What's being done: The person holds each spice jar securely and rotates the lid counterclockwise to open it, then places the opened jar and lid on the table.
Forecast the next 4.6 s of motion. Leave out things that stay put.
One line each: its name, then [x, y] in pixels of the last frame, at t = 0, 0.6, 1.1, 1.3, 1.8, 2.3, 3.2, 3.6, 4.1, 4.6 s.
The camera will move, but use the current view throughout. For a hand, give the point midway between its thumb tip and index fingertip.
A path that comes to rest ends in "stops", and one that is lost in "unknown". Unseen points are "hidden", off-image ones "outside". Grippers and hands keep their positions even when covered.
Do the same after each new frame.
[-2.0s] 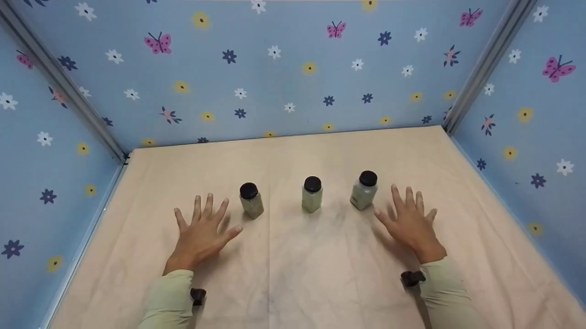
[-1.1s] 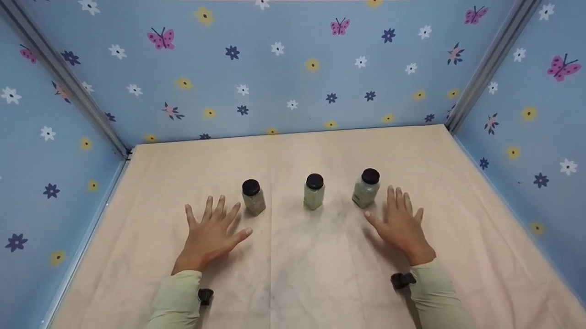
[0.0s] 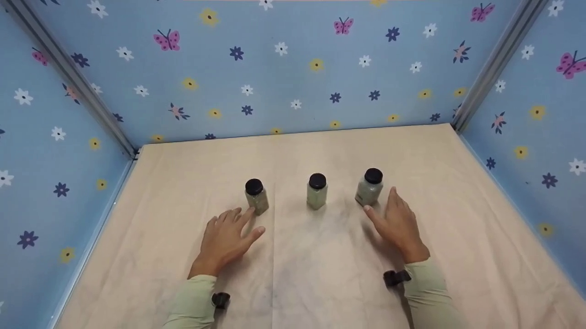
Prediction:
left hand: [251, 215] [263, 216] [279, 217] [282, 217] [296, 216] [303, 217] [322, 209] [330, 206] [340, 196] [343, 189]

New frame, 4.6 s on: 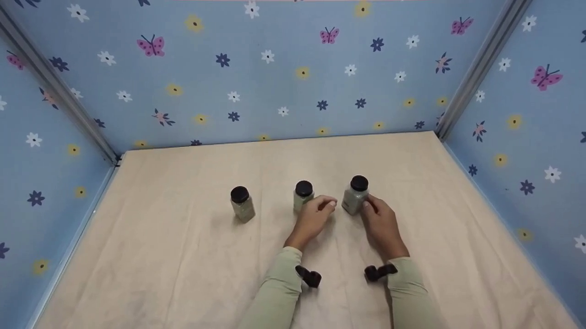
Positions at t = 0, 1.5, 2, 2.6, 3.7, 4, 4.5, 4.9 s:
left hand: [329, 197] [341, 182] [346, 179] [348, 177] stops

